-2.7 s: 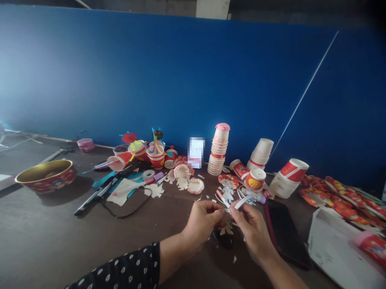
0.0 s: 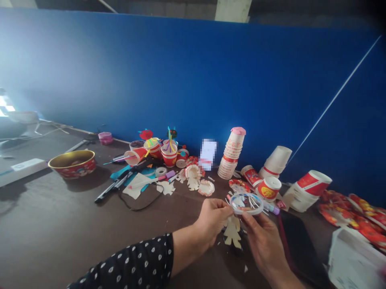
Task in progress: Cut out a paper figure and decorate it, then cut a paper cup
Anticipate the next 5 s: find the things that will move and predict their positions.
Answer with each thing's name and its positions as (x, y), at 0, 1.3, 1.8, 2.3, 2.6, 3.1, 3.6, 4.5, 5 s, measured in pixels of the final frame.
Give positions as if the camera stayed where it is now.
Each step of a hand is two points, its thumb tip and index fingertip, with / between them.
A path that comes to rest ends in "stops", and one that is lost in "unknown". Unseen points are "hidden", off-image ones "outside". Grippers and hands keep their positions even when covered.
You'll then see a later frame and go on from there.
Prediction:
white paper figure cutout: (232, 231) (234, 220) (224, 213) (228, 217) (231, 220) (232, 224) (234, 229) stops
thin white tape roll: (247, 203) (267, 199) (254, 205) (261, 210) stops
left hand: (233, 211)/(232, 214) (232, 204)/(230, 208) (228, 199)/(226, 203) (228, 202)/(230, 206) (228, 203)/(233, 205) (229, 207)/(229, 211) (231, 212)/(231, 213) stops
right hand: (243, 212)/(241, 206) (262, 206)/(260, 203) (252, 216)/(249, 219) (238, 215)/(236, 210) (231, 210)/(230, 209) (230, 213)/(229, 213) (231, 213)/(230, 217) (233, 213)/(230, 215) (234, 215)/(231, 219)

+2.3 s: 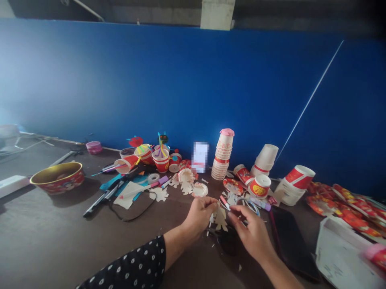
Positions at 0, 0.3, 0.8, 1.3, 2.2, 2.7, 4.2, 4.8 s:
white paper figure cutout: (220, 218) (223, 220) (224, 225) (227, 229) (229, 229) (229, 229) (229, 232) (229, 233)
left hand: (220, 203)/(222, 207) (220, 204)/(225, 206) (221, 208)/(222, 212) (223, 213)/(223, 213) (224, 211)/(225, 212) (224, 213)/(225, 215) (222, 214)/(222, 219) (221, 213)/(223, 219)
right hand: (230, 215)/(229, 211) (222, 210)/(223, 210) (222, 214)/(221, 214) (223, 214)/(223, 218) (225, 213)/(223, 216) (226, 215)/(224, 220) (225, 216)/(219, 216) (225, 217)/(222, 219)

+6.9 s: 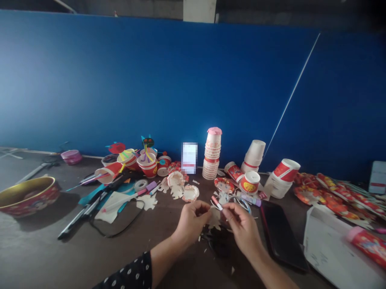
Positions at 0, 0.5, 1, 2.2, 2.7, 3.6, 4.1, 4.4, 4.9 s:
purple glue stick: (252, 200) (252, 200) (252, 200) (249, 198) (232, 203) (227, 205) (228, 202) (237, 201) (236, 205)
white marker with red cap: (218, 204) (218, 204) (224, 204) (223, 213) stops
left hand: (212, 213)/(212, 213) (209, 209)/(209, 208) (210, 207)/(209, 210) (209, 206)/(207, 209) (211, 209)/(210, 205) stops
right hand: (225, 208)/(223, 210) (232, 211)/(231, 216) (230, 214)/(230, 217) (251, 199)/(251, 195) (234, 205)/(234, 200) (229, 209)/(229, 201) (230, 207)/(232, 197) (239, 202)/(237, 192) (244, 211)/(232, 202)

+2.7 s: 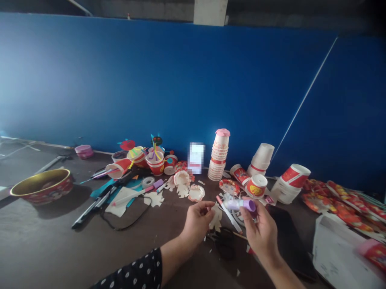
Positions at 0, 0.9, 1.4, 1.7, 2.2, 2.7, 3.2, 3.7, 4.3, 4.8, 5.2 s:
white paper figure cutout: (216, 218) (217, 219) (216, 219) (216, 218) (215, 219) (218, 222) (222, 224) (222, 224) (223, 223) (219, 225) (216, 227)
purple glue stick: (241, 206) (237, 206) (236, 204) (244, 203) (243, 208) (251, 208) stops
fringed paper cup piece: (196, 193) (196, 193) (196, 193) (196, 193) (196, 193) (196, 193) (196, 193) (196, 193) (197, 194) (207, 193) (212, 197)
left hand: (217, 210)/(216, 205) (215, 212)/(216, 206) (214, 211)/(216, 206) (215, 211)/(215, 206) (214, 211)/(215, 207) (216, 212)/(217, 209) (214, 207)/(214, 204) (189, 190)/(196, 179) (191, 193)/(194, 188) (207, 197)/(204, 195) (211, 202)/(208, 201)
right hand: (242, 208)/(241, 202) (237, 211)/(237, 203) (238, 209)/(239, 199) (246, 204)/(243, 195) (250, 214)/(238, 204) (227, 213)/(223, 209) (223, 212)/(222, 215) (223, 213)/(222, 219) (224, 214)/(223, 219) (221, 217)/(220, 222) (217, 218)/(216, 220)

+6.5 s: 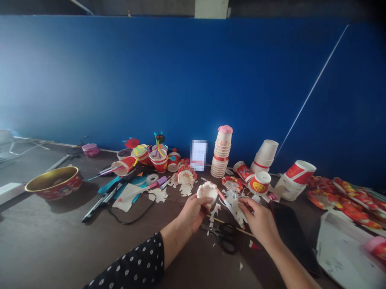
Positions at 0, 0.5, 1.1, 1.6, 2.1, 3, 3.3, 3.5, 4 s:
white paper figure cutout: (238, 212) (235, 211) (238, 213) (230, 198) stops
black-handled scissors: (222, 236) (222, 236) (222, 236) (222, 233) (224, 228) (226, 218) (226, 219) (224, 219) (221, 218)
left hand: (212, 199)/(208, 196) (212, 200)/(208, 197) (215, 200)/(211, 194) (210, 194)/(206, 192) (209, 192)/(204, 186) (212, 190)/(207, 185) (213, 190)/(207, 188) (214, 191)/(209, 187) (215, 190)/(212, 191)
right hand: (240, 204)/(237, 201) (237, 205)/(234, 203) (239, 207)/(235, 204) (232, 228)/(226, 224) (233, 235)/(224, 228) (228, 221)/(229, 226) stops

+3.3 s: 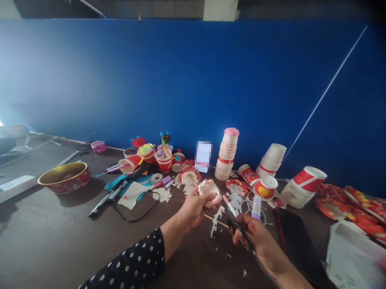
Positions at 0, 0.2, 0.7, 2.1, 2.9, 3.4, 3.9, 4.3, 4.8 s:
fringed paper cup piece: (209, 193) (210, 193) (211, 195) (213, 196) (215, 197) (215, 199) (217, 201) stops
left hand: (218, 193)/(212, 190) (219, 194)/(214, 189) (220, 193)/(216, 193) (224, 195)/(219, 194) (227, 198)/(219, 194) (227, 199)/(220, 195) (229, 202)/(224, 200) (229, 201)/(223, 197) (229, 203)/(225, 203)
right hand: (233, 228)/(234, 229) (233, 227)/(234, 230) (230, 227)/(233, 229) (228, 228)/(236, 232) (233, 231)/(239, 233) (234, 231)/(239, 232) (237, 233)/(240, 235) (236, 233)/(241, 235) (241, 235)/(240, 234)

